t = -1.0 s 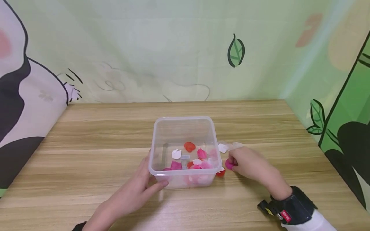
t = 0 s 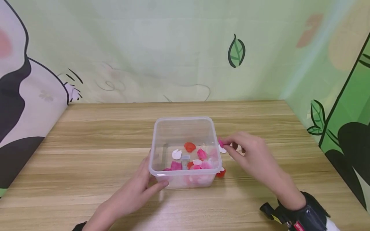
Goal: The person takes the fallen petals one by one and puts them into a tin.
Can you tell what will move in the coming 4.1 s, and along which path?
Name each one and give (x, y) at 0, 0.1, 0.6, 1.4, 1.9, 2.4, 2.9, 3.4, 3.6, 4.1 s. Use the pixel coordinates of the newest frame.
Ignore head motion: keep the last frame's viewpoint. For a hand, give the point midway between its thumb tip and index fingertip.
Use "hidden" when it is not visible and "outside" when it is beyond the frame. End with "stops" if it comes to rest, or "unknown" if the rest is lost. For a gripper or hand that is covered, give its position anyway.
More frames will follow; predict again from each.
magenta petal: (221, 143) (216, 146) (205, 165) stops
red petal: (221, 173) (221, 173) (221, 173) (221, 173) (222, 173) (222, 171) (224, 163) (221, 141) (215, 146) (213, 151)
right hand: (217, 145) (214, 148) (209, 152) (221, 163) (216, 171) (217, 167) (221, 161) (221, 145) (216, 148) (214, 147)

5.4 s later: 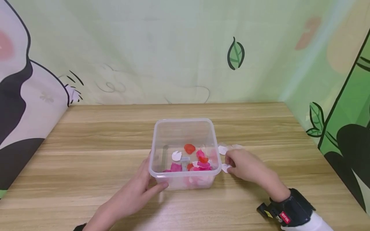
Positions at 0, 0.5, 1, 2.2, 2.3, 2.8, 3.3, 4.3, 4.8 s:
white petal: (226, 168) (226, 169) (230, 167) (203, 168) stops
white and pink petal: hidden hidden hidden hidden hidden hidden hidden (224, 153) (220, 144)
right hand: (222, 163) (222, 164) (226, 160) (212, 148) (214, 146) (215, 155) (213, 164) (222, 150) (220, 142)

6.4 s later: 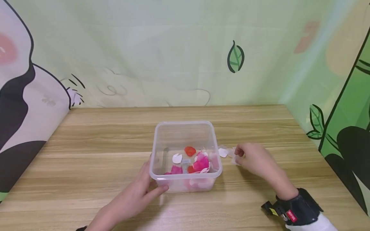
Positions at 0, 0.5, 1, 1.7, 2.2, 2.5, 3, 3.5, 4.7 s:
pale pink petal: (235, 160) (235, 160) (234, 160) (220, 147) (210, 161) (205, 169) stops
right hand: (230, 154) (229, 160) (228, 157) (217, 147) (207, 158) (209, 154) (225, 139) (231, 147) (235, 148)

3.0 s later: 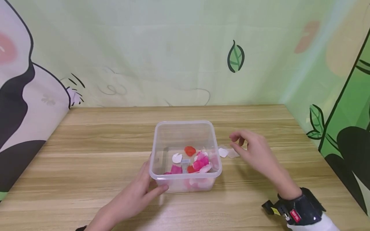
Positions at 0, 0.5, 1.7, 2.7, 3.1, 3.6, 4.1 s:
pale pink petal: hidden (239, 151) (239, 153) (215, 153) (198, 171) (183, 171) (183, 171)
pale pink petal: (232, 153) (232, 153) (232, 153) (232, 153) (232, 153) (232, 153) (232, 161)
right hand: (225, 139) (231, 147) (235, 148) (215, 151) (213, 152) (224, 146) (225, 159)

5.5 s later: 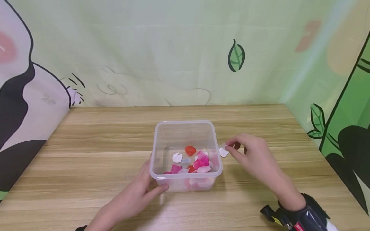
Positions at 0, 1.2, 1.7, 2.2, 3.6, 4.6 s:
pale pink petal: (224, 146) (204, 169) stops
white petal: (223, 153) (223, 153) (223, 152) (224, 155) (234, 157) (210, 162)
right hand: (221, 145) (220, 143) (221, 152) (221, 159) (230, 154) (215, 151)

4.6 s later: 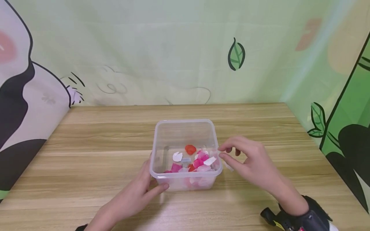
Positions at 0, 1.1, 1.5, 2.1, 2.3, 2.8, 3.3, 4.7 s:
white petal: (210, 161) (198, 163) stops
pale pink petal: (230, 167) (231, 166) (228, 168) (223, 150) (223, 143) (213, 152) (210, 157) (205, 166)
right hand: (215, 150) (225, 163) (225, 164) (221, 148) (221, 142) (213, 150) (208, 152) (214, 158)

